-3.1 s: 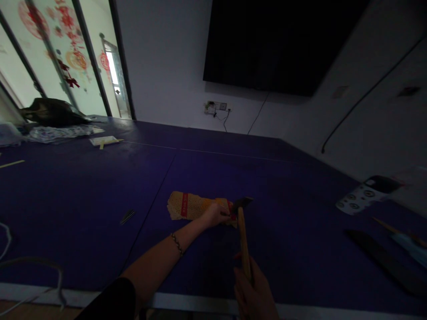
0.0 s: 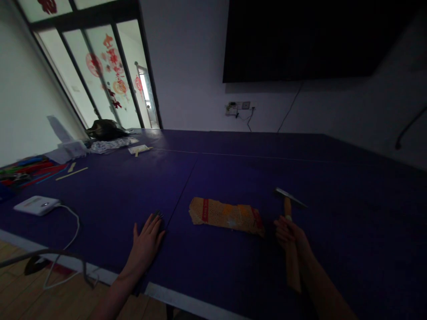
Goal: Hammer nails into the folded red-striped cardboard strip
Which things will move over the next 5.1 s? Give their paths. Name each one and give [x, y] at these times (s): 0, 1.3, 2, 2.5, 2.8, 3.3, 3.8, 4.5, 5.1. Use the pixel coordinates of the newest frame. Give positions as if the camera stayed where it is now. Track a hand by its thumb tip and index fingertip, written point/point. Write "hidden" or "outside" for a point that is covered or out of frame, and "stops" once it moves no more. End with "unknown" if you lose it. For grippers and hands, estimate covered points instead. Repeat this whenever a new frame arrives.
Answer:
thin metal nail: hidden hidden hidden [179, 223] [229, 215] [248, 216] [251, 222] stops
left hand: [162, 232]/[163, 223] [162, 234]/[167, 231] [162, 232]/[167, 230] [178, 229]/[182, 226] [225, 215]/[229, 217] [248, 216]/[251, 219] [252, 225]/[254, 224] [252, 227]/[252, 228] [252, 228]/[251, 230]
right hand: [279, 218]/[286, 228] [278, 218]/[286, 227] [278, 218]/[286, 227] [278, 217]/[285, 227] [277, 217]/[284, 227] [270, 216]/[268, 221] stops

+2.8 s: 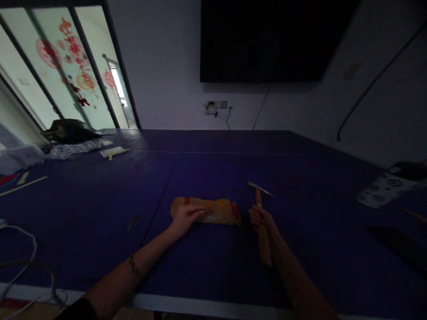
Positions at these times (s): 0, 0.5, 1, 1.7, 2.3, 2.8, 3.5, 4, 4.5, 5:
wooden-handled hammer: [262, 219] [258, 220] [258, 222] [259, 222] [258, 222] [258, 222] [259, 223] [257, 223] [252, 226] [244, 232]
thin metal nail: [208, 211] [227, 209] [229, 214] stops
left hand: [205, 211]/[208, 213] [227, 209]/[230, 212] [231, 217]/[233, 216] [230, 219]/[230, 220] [230, 220]/[230, 222] [229, 218]/[228, 221] [228, 220]/[227, 223] stops
right hand: [251, 206]/[257, 215] [247, 207]/[245, 212] [246, 207]/[245, 213] [246, 208]/[244, 212] [246, 208]/[243, 212] [246, 208]/[245, 213] [245, 207]/[243, 212] [244, 206]/[250, 216] unknown

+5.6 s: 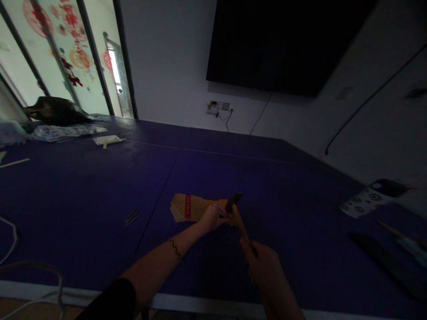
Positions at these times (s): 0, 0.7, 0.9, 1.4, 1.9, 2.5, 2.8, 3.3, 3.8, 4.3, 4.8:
wooden-handled hammer: [244, 230] [244, 233] [257, 223] [260, 228] stops
left hand: [231, 222]/[227, 224] [230, 222]/[226, 223] [230, 222]/[227, 222] [226, 223]/[225, 218] [226, 225]/[223, 217] [225, 227]/[225, 216] [226, 227]/[224, 216] [197, 217]/[200, 213] [130, 237]/[133, 224] [135, 240]/[139, 224] [133, 239]/[138, 225]
right hand: [240, 240]/[243, 258] [240, 242]/[243, 260] [253, 226]/[250, 238] [258, 213]/[259, 225] [254, 215]/[254, 226] stops

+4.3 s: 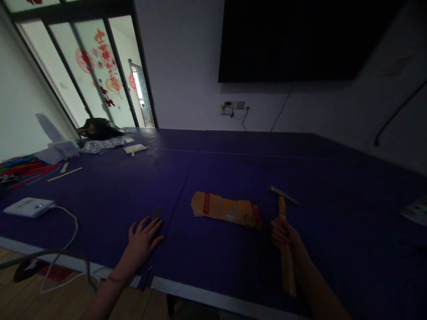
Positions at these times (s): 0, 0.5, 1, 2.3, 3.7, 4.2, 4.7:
thin metal nail: hidden hidden [162, 229] [239, 209] [240, 217] stops
left hand: [160, 235]/[163, 222] [159, 234]/[162, 223] [152, 234]/[161, 231] [240, 212]/[240, 211] [241, 220]/[241, 220] stops
right hand: [277, 217]/[283, 231] [277, 217]/[282, 232] [276, 218]/[281, 230] [266, 218]/[273, 232] stops

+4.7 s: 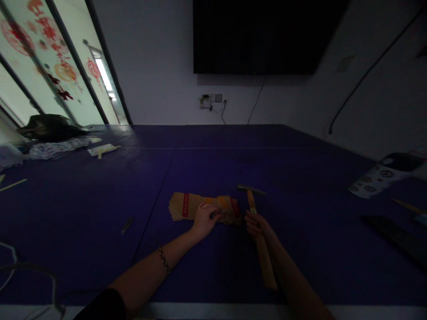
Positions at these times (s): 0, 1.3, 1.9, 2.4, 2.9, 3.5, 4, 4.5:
wooden-handled hammer: [258, 230] [252, 230] [240, 230] [235, 235] [237, 232] [246, 228] [263, 219] [261, 221]
left hand: [220, 216]/[221, 217] [222, 218]/[222, 217] [223, 218]/[224, 217] [222, 218]/[224, 218] [223, 220]/[224, 219] [223, 219]/[224, 218] [225, 224]/[223, 212] [211, 222]/[212, 211]
right hand: [246, 212]/[254, 223] [242, 226]/[244, 233] [234, 244]/[240, 256] [231, 246]/[237, 259] [230, 246]/[237, 260] [237, 234]/[242, 245] [261, 203]/[260, 214] [256, 206]/[257, 215]

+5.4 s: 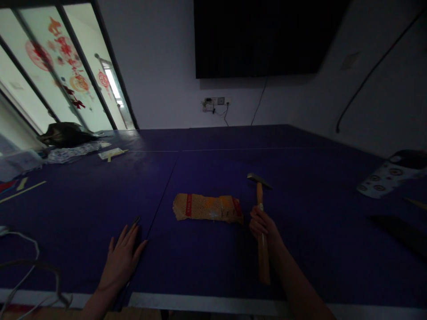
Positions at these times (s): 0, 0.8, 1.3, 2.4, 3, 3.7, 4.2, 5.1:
wooden-handled hammer: [262, 223] [259, 224] [257, 225] [255, 227] stops
thin metal nail: hidden hidden hidden hidden hidden [143, 228] [206, 207] [221, 215]
left hand: [143, 243]/[139, 229] [140, 245]/[145, 235] [137, 250]/[147, 242] [137, 248]/[149, 235] [138, 235]/[142, 236] [143, 230]/[143, 233] [202, 206]/[202, 209] [221, 216]/[222, 214]
right hand: [256, 209]/[258, 217] [252, 210]/[255, 218] [250, 210]/[253, 220] [247, 212]/[248, 221] [247, 211]/[250, 222] [246, 212]/[247, 221] [243, 212]/[245, 218] [241, 213]/[238, 213]

